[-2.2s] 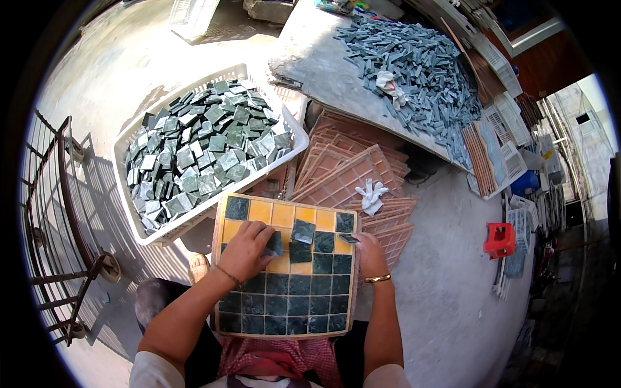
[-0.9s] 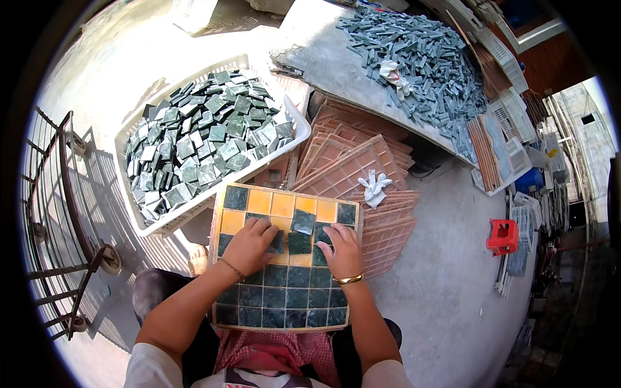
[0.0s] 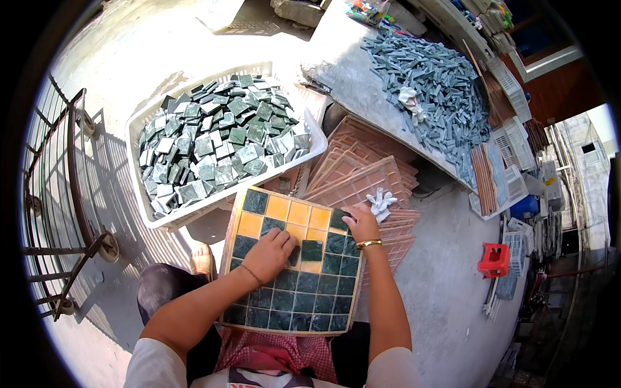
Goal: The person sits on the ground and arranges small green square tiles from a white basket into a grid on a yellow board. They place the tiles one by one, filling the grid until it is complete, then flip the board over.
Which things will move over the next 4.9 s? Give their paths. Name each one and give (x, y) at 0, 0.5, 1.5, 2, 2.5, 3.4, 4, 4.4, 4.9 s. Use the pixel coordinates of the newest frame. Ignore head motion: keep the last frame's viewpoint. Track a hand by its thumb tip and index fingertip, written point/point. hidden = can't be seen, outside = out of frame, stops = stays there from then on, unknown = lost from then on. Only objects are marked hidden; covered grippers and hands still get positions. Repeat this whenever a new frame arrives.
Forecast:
dark green square tile: (311, 250) (313, 251) (297, 256) (291, 258) stops
green square tile: (292, 254) (291, 254) (269, 253) stops
handful of gray-green tiles: hidden hidden hidden hidden hidden (228, 188) (249, 209) (253, 200) (243, 197)
dark green square tile: hidden hidden hidden hidden hidden hidden (313, 243) (326, 213) (303, 214)
left hand: (286, 260)/(293, 244) (280, 264)/(288, 243) (268, 221)/(264, 204) (188, 177)/(187, 171) (206, 193)/(210, 175) (226, 184)/(219, 173) (249, 208)/(249, 204) (244, 194)/(251, 198) (231, 184)/(238, 192)
right hand: (346, 218)/(345, 209) (316, 261)/(315, 235) (305, 251)/(304, 246) (304, 271)/(303, 249) (398, 335)/(402, 329) (355, 306)/(361, 293) (326, 242)/(325, 230) (337, 209)/(334, 203) (308, 214)/(312, 203)

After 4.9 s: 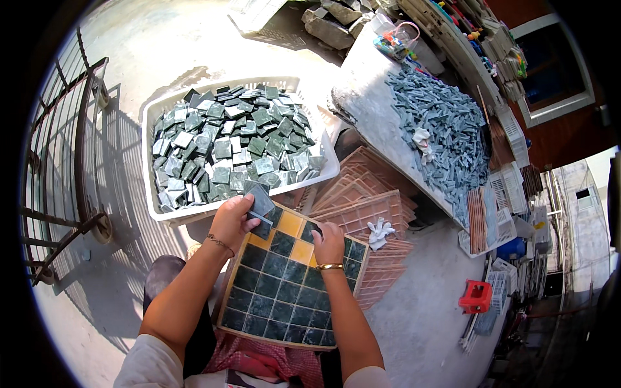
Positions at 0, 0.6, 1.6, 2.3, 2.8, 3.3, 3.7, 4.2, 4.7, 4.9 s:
handful of gray-green tiles: (259, 208) (296, 248) (289, 247) (286, 275) (277, 277) (284, 277) hidden hidden hidden hidden
dark green square tile: hidden hidden (334, 256) (314, 281) (294, 306) stops
green square tile: hidden hidden hidden (300, 243) (327, 256) (312, 269) (306, 253) (302, 251) (294, 250) hidden
left hand: (249, 194)/(254, 202) (293, 241)/(296, 242) (286, 249)/(281, 259) (289, 246)/(291, 260) (288, 243)/(287, 256) (294, 247)/(296, 258) (276, 227)/(281, 230) (256, 207)/(261, 210) (208, 169)/(213, 171) (186, 161)/(191, 163)
right hand: (312, 232)/(318, 223) (319, 239)/(311, 241) (345, 253)/(342, 249) (315, 279)/(317, 263) (337, 252)/(333, 246) (308, 279)/(306, 268) (311, 258)/(311, 255) (310, 252)/(311, 238) (290, 249)/(295, 244) (296, 251)/(303, 249)

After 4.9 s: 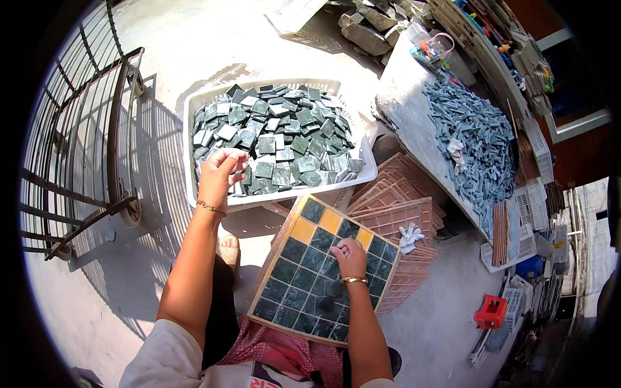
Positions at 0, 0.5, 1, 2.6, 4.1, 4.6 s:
gray-green square tile: hidden hidden hidden (259, 149) (275, 187) (300, 202)
left hand: (236, 152)/(240, 155) (239, 176)/(233, 160) (233, 178)/(240, 161) (257, 150)/(262, 150) (277, 176)/(284, 181) (289, 184)/(313, 194)
right hand: (332, 249)/(339, 248) (336, 253)/(344, 252) (336, 253)/(343, 252) (328, 252)/(336, 253) (307, 241)/(313, 216) (316, 230)/(333, 205)

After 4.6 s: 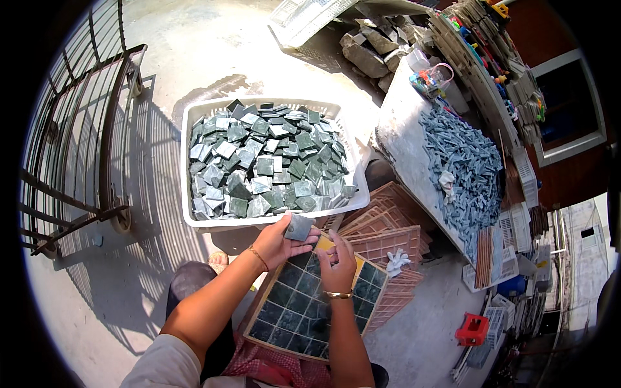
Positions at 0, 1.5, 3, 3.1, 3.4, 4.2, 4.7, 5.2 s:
gray-green square tile: (298, 228) (292, 227) (301, 255) stops
green square tile: hidden hidden hidden hidden hidden (247, 183) (256, 170) (289, 187)
dark green square tile: hidden hidden hidden hidden hidden hidden (309, 191) (346, 219)
left hand: (289, 211)/(311, 221) (295, 220)/(297, 223) (310, 272)/(309, 266) (310, 272)/(310, 266) (285, 231)/(284, 227) (255, 180)/(256, 177) (256, 168)/(253, 157) (282, 188)/(282, 173)
right hand: (312, 256)/(330, 232) (329, 254)/(337, 240) (336, 304)/(345, 294) (333, 302)/(341, 292) (335, 296)/(338, 290) (327, 227)/(329, 222) (304, 198)/(317, 190) (355, 218)/(352, 215)

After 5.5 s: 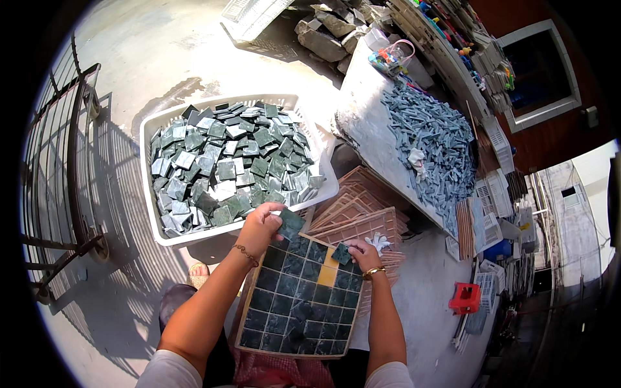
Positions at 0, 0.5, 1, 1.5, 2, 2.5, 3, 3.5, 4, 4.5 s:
white cloth glove: (377, 243) (377, 243) (377, 243) (377, 243) (377, 243) (377, 243) (377, 243) (377, 243) (374, 248) (371, 260)
dark green square tile: (297, 336) (297, 336) (297, 336) (297, 336) (294, 335) (291, 334) (213, 216) hidden hidden hidden
green square tile: (289, 224) (309, 250) (325, 256) (332, 257) stops
dark green square tile: (342, 254) (338, 257) (347, 265) (327, 273) stops
left hand: (281, 219)/(285, 209) (302, 246)/(307, 236) (319, 277)/(331, 261) (301, 272)/(316, 256) (296, 319)/(302, 297) (275, 313)/(281, 312) (220, 200)/(204, 181) (307, 270)/(313, 242) (310, 276)/(312, 246) (310, 284)/(312, 255)
right hand: (349, 248)/(345, 243) (332, 260)/(334, 246) (341, 265)/(339, 256) (327, 273)/(329, 261) (301, 322)/(313, 311) (273, 333)/(290, 318) (329, 344)/(334, 338) (371, 284)/(368, 283) (358, 258)/(369, 245) (355, 266)/(367, 254)

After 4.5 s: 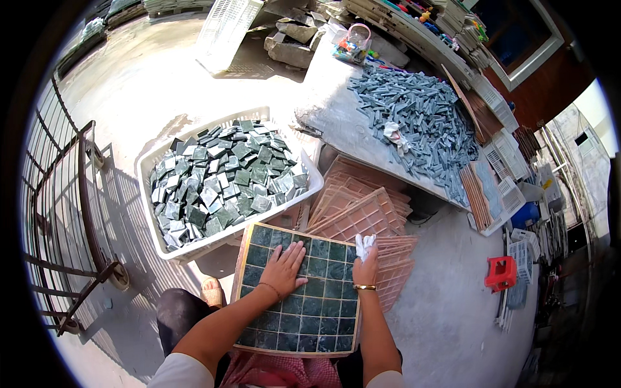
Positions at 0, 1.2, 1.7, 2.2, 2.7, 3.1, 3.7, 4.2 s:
white cloth glove: (365, 246) (220, 290) (336, 285) (336, 301) (291, 333) (282, 346) (245, 322) (266, 273)
left hand: (306, 280)/(303, 250) (217, 269)/(222, 265) (227, 272)/(235, 271) (207, 264)/(218, 266) (207, 265)/(218, 269) (216, 264)/(224, 267) (208, 268)/(214, 272) (213, 275)/(217, 277)
right hand: (356, 257)/(366, 242) (238, 294)/(223, 280) (328, 290)/(326, 273) (321, 298)/(320, 284) (297, 338)/(290, 326) (280, 349)/(272, 338) (252, 331)/(244, 320) (266, 284)/(259, 272)

